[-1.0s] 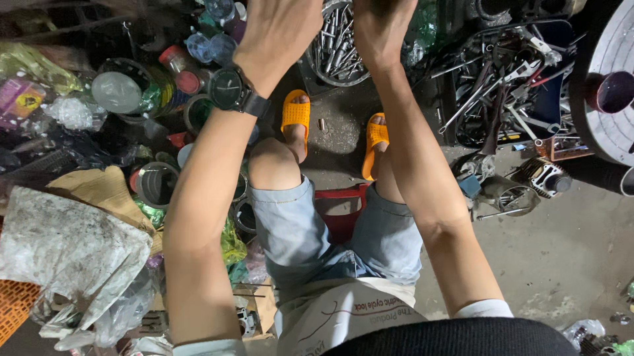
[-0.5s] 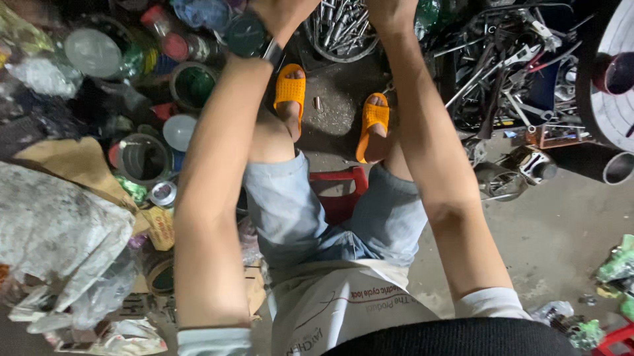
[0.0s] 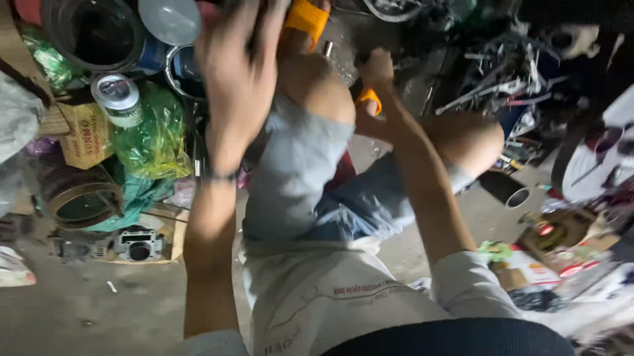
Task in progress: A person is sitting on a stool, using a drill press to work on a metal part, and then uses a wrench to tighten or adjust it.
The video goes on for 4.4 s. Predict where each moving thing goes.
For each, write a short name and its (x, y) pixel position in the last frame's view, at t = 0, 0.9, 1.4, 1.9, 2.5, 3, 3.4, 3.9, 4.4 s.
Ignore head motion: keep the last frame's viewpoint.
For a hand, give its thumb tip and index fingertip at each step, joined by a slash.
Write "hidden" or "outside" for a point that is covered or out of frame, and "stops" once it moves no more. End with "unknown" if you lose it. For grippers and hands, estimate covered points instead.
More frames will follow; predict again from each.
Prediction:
short steel cylindrical pin: (328, 48) (340, 64) (387, 149) (451, 215) (450, 224) (447, 217) (429, 221) (421, 219) (423, 219)
dark metal connecting rod: hidden hidden (414, 206) (413, 221) (426, 221) (431, 219) (423, 226) (413, 227) (430, 211)
right hand: (358, 61)/(368, 60) (333, 65)/(342, 67) (399, 146)/(384, 149) (443, 223)/(449, 215) (450, 239)/(462, 233) (444, 234)/(451, 225) (437, 258)/(424, 201) (422, 245)/(405, 205) (458, 247)/(431, 195)

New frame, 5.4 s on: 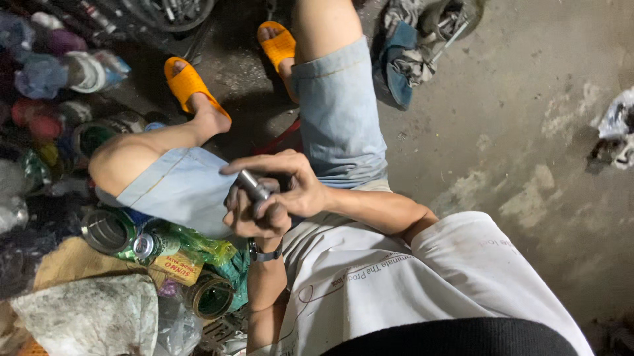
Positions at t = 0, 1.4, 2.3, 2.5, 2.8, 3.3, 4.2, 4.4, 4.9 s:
short steel cylindrical pin: (253, 185) (293, 118) (286, 94) (285, 89) (283, 82) (272, 82) (250, 80) (243, 86) (238, 88)
dark metal connecting rod: (263, 188) (294, 135) (302, 22) (303, 2) (286, 99) (273, 109) (258, 85) (257, 91) (251, 87)
long thin steel tool: (267, 10) (267, 10) (267, 10) (267, 10) (264, 46) (257, 60) (260, 64) stops
left hand: (277, 213)/(275, 188) (295, 131)/(294, 133) (286, 127)/(283, 114) (279, 110)/(281, 101) (260, 68)/(255, 89) (237, 121)/(247, 122) (245, 122)/(250, 128) (243, 122)/(247, 125) (244, 116)/(247, 116)
right hand: (265, 224)/(229, 181) (299, 145)/(304, 146) outside outside (274, 108)/(275, 106) (259, 130)/(270, 122) (254, 93)/(271, 98) (251, 95)/(269, 100) (252, 90)/(271, 93)

